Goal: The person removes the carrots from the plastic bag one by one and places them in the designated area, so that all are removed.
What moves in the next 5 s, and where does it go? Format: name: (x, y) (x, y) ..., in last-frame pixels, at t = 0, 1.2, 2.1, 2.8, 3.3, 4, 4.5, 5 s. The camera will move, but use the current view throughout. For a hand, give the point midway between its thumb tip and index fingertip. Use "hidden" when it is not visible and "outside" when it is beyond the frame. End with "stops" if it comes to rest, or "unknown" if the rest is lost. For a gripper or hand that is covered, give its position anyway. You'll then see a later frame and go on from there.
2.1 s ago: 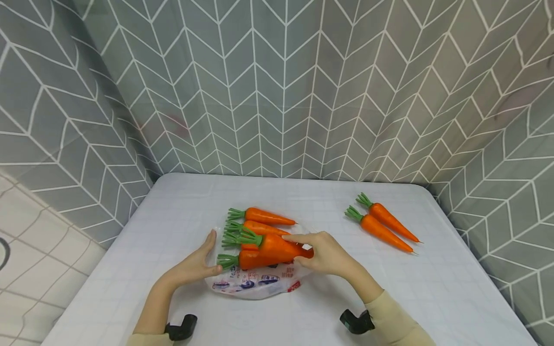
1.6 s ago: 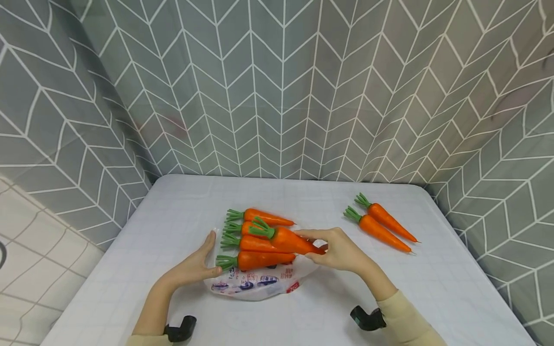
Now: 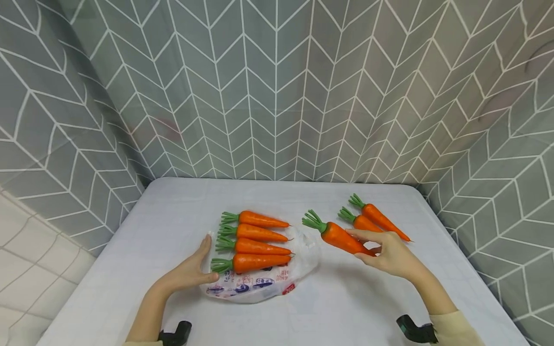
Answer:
orange carrot with green top: (341, 238) (362, 241) (368, 245) (367, 238) stops
right hand: (353, 248) (373, 252) (377, 252) (375, 244) (379, 242) (360, 241) (340, 239) (326, 237)

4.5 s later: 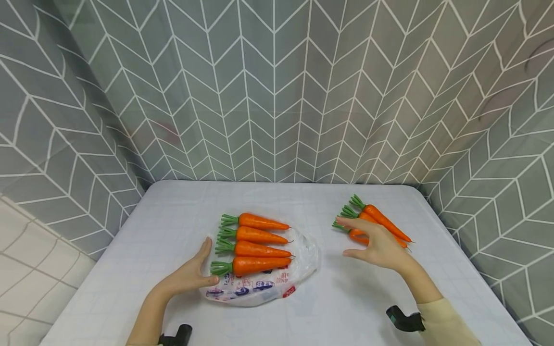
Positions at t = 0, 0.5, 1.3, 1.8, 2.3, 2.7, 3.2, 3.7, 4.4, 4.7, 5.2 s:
orange carrot with green top: (255, 265) (255, 265) (255, 265) (255, 265) (255, 265) (255, 265) (255, 265) (255, 265) (255, 264) (257, 259) (258, 249)
right hand: (340, 241) (326, 239) (294, 241) (276, 246) (260, 253) (254, 255) (252, 257) (254, 263) (257, 267) (260, 262) (263, 252)

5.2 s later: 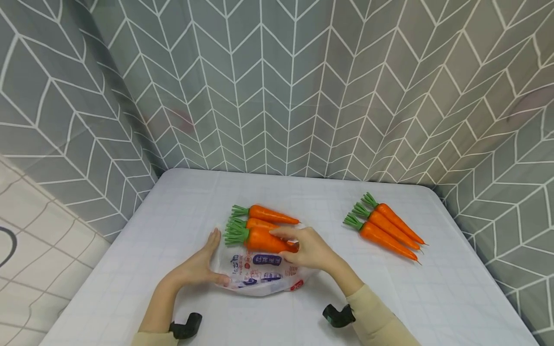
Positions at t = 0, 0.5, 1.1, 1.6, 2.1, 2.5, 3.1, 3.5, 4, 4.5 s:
orange carrot with green top: (268, 242) (274, 237) (302, 234) (331, 233) (349, 235) (359, 237) (374, 239) (381, 242) (382, 247) (381, 250)
right hand: (273, 246) (279, 243) (308, 241) (337, 241) (355, 244) (366, 246) (381, 249) (388, 252) (389, 257) (386, 258)

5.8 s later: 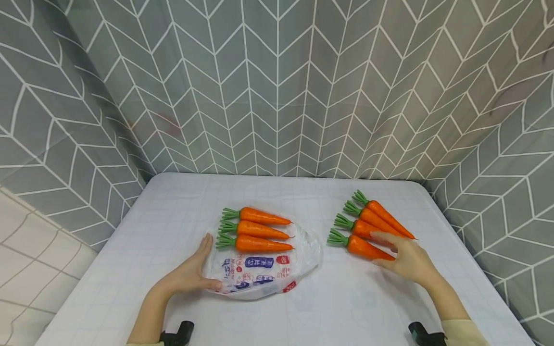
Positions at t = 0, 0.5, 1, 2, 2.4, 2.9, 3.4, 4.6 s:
right hand: (372, 251) (355, 249) (336, 246) (301, 242) (288, 244) (276, 248) (262, 250) (244, 245)

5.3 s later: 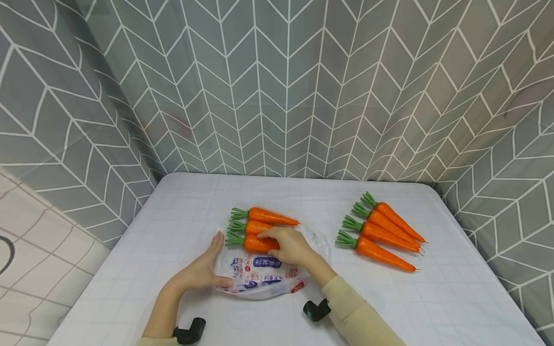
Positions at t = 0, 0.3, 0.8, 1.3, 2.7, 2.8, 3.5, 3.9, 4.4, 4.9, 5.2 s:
orange carrot with green top: (264, 244) (264, 245) (264, 242) (263, 237) (300, 234) (306, 235) (344, 243) (359, 247) (372, 252) (376, 261) (373, 263)
right hand: (260, 248) (260, 248) (260, 244) (262, 240) (302, 239) (309, 239) (348, 248) (364, 254) (378, 260) (380, 268) (378, 269)

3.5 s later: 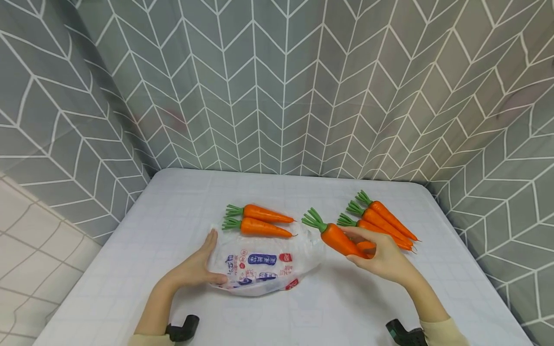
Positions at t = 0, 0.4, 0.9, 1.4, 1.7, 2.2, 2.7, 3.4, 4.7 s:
orange carrot with green top: (340, 241) (355, 245) (367, 250) (370, 259) stops
right hand: (344, 246) (359, 252) (372, 258) (374, 265) (372, 267) (370, 266) (355, 257) (333, 250) (283, 240)

